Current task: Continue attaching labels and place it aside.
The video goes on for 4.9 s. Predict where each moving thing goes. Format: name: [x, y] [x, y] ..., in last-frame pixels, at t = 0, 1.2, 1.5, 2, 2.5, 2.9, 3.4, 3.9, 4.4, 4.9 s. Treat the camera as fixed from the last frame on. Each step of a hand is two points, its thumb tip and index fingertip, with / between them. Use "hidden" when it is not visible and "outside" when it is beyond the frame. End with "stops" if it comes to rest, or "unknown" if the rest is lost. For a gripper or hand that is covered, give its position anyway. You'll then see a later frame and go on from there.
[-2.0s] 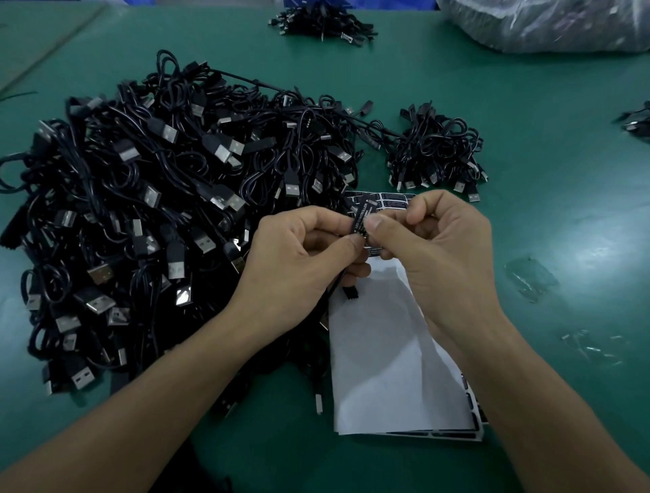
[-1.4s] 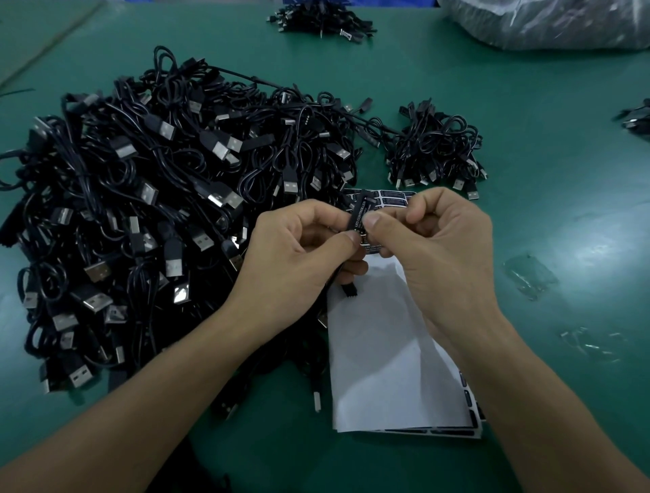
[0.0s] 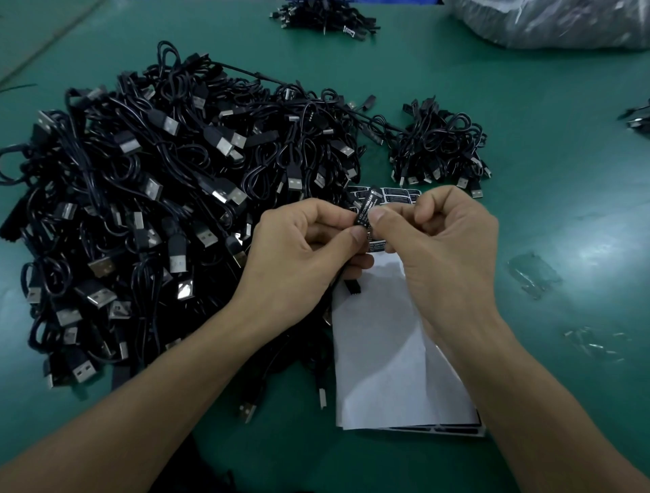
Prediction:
black USB cable: [362, 222] [359, 222] [357, 225] [358, 225] [368, 222] [364, 219] [365, 227] [310, 255] [344, 243] [436, 138]
small black printed label: [366, 209] [364, 211] [366, 213] [369, 216] [372, 218] [370, 217] [371, 224] [342, 155] [294, 123] hidden
left hand: [363, 232]/[360, 229] [356, 234]/[356, 235] [357, 231]/[358, 236] [357, 231]/[361, 233] [361, 222]/[358, 237] [354, 217]/[364, 219] [358, 233]/[359, 229] [325, 168]/[337, 185] [258, 145]/[283, 148] [303, 176]/[311, 183]
right hand: [371, 213]/[416, 220] [371, 218]/[413, 225] [365, 218]/[414, 232] [362, 211]/[397, 192] [379, 200]/[366, 218] [369, 216]/[367, 204] [381, 216]/[381, 212] [300, 283]/[318, 256] [344, 233]/[333, 206] [458, 118]/[449, 124]

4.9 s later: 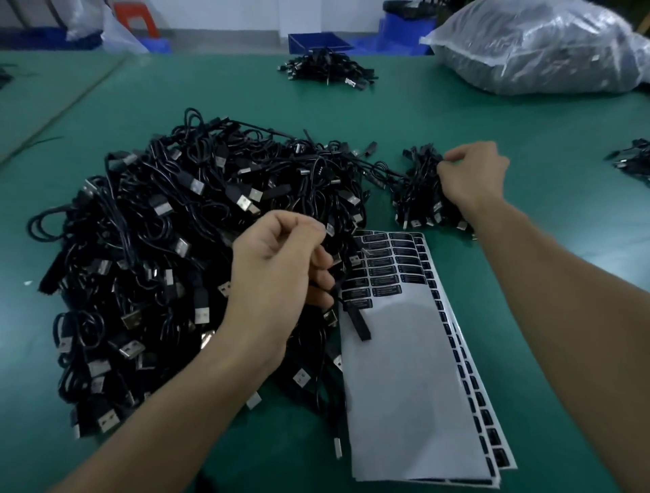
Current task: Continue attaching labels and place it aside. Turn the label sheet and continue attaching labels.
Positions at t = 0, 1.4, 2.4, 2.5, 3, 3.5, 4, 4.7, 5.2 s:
black USB cable: hidden [332, 246] [343, 255] [343, 252] [346, 259] [345, 257] [320, 237] [312, 241] [334, 249]
small black printed label: hidden hidden hidden hidden hidden hidden [357, 291] [359, 282] [385, 261]
left hand: [317, 230]/[326, 240] [274, 196]/[334, 191] [347, 282]/[350, 293] [368, 293]/[339, 295] [370, 310]/[330, 301] [358, 296]/[325, 298] [338, 270]/[310, 284] [356, 264]/[313, 280] [327, 231]/[367, 259]
right hand: [455, 166]/[446, 171] [375, 300]/[370, 289] [416, 250]/[409, 248] [393, 268]/[394, 259] [381, 302]/[388, 276] [375, 302]/[383, 279] [368, 309]/[410, 239] [359, 287]/[359, 275] [382, 265]/[381, 251]

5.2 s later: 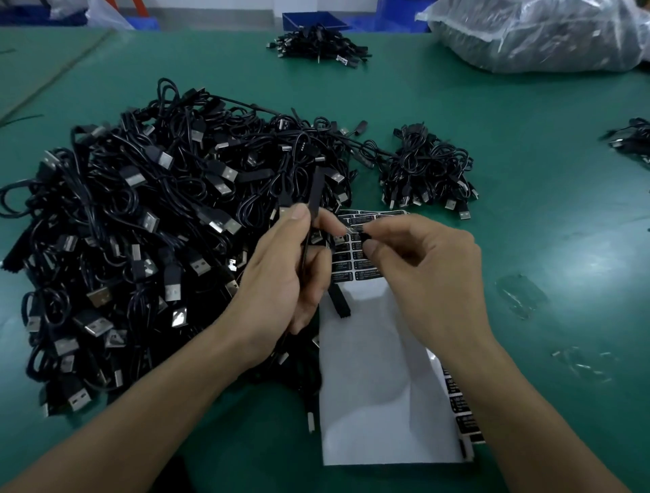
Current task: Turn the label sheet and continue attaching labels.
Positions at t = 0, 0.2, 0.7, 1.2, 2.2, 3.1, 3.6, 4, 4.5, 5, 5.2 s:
black USB cable: [310, 224] [324, 221] [342, 223] [337, 220] [327, 307] [323, 314] [325, 316] stops
small black printed label: [365, 238] [368, 236] [386, 225] [380, 224] [356, 238] [351, 241] stops
left hand: [302, 205]/[344, 234] [314, 208]/[352, 247] [334, 228]/[354, 238] [324, 218]/[328, 239] [352, 261]/[358, 257] [351, 263]/[349, 261] [351, 262]/[350, 261] [351, 263]/[349, 262] stops
right hand: [363, 243]/[360, 227] [367, 238]/[364, 229] [386, 224]/[390, 212] [378, 224]/[389, 209] [362, 235]/[399, 227] [358, 237]/[396, 237] [354, 239]/[391, 241] [355, 240]/[392, 242] [354, 241]/[392, 243] [353, 240]/[394, 246] [355, 245]/[395, 251]

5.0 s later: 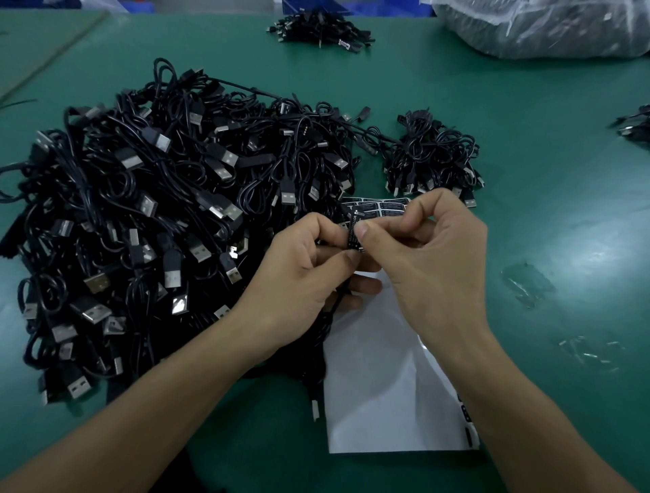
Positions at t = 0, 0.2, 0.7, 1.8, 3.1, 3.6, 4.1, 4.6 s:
black USB cable: [331, 307] [331, 308] [333, 310] [328, 309] [316, 269] [312, 267] [430, 139] [417, 147]
small black printed label: [353, 231] [355, 232] hidden [361, 246] [346, 174] [289, 156] [411, 61] hidden
left hand: [359, 253]/[352, 252] [359, 254]/[353, 255] [349, 245]/[344, 258] [353, 239]/[362, 267] [348, 209]/[349, 226] [315, 185]/[312, 204] [316, 196]/[329, 226] [315, 203]/[325, 229]
right hand: [359, 226]/[401, 232] [361, 232]/[402, 237] [349, 230]/[392, 236] [359, 226]/[367, 234] [373, 210]/[353, 244] [291, 280]/[305, 248] [432, 143]/[425, 153] [428, 109]/[440, 112]

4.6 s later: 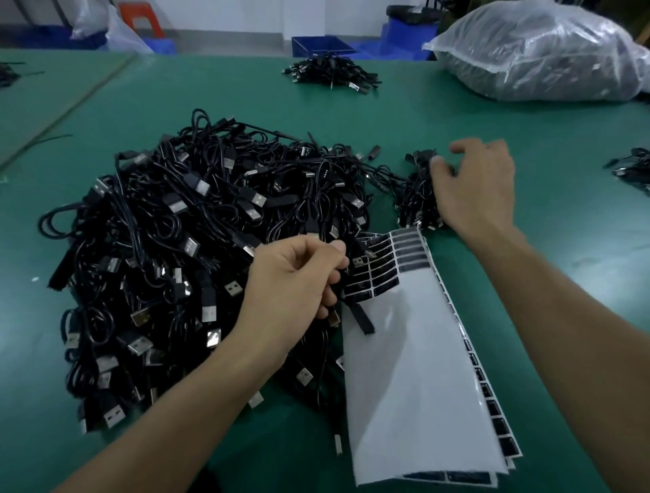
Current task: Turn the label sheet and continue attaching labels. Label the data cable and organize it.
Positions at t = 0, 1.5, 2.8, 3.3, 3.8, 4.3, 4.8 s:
black USB cable: hidden [281, 184] [358, 256] [357, 266] [361, 247] [359, 245] [317, 235]
white sheet of black labels: [411, 356] [402, 380] [396, 361] [404, 358] [404, 357] [408, 358] [407, 374]
left hand: [338, 244]/[348, 268] [395, 360]/[369, 312] [359, 257]/[370, 287] [386, 310]/[351, 299] [394, 291]/[363, 277] [367, 276]/[350, 278] [343, 272]/[317, 269]
right hand: [437, 156]/[448, 157] [285, 183]/[285, 216] [437, 238]/[438, 236] [393, 296]/[401, 269] [391, 292]/[385, 282] [392, 292]/[384, 278] [387, 274]/[389, 250]

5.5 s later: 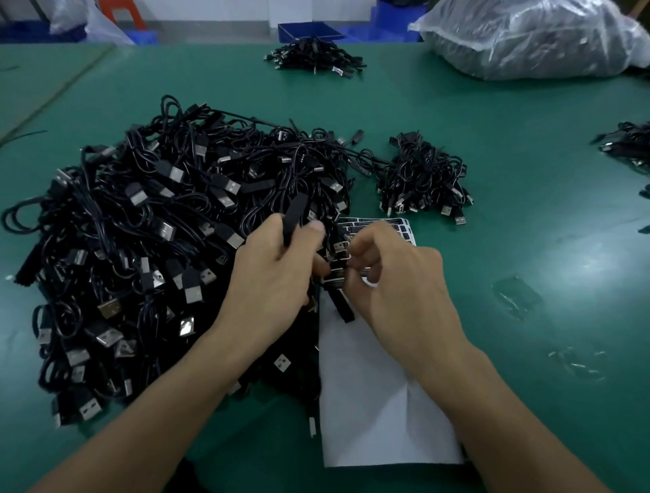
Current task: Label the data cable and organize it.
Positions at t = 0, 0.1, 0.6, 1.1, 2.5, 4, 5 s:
black USB cable: [292, 219] [309, 220] [338, 251] [339, 263] stops
small black printed label: [345, 266] [349, 265] [352, 243] [346, 250] stops
left hand: [316, 220]/[303, 253] [304, 223]/[318, 263] [326, 261]/[347, 263] [346, 279]/[350, 264] [344, 277]/[344, 274] stops
right hand: [350, 273]/[347, 259] [352, 266]/[361, 255] [356, 245]/[392, 237] [350, 251]/[383, 241] [348, 255]/[387, 250] stops

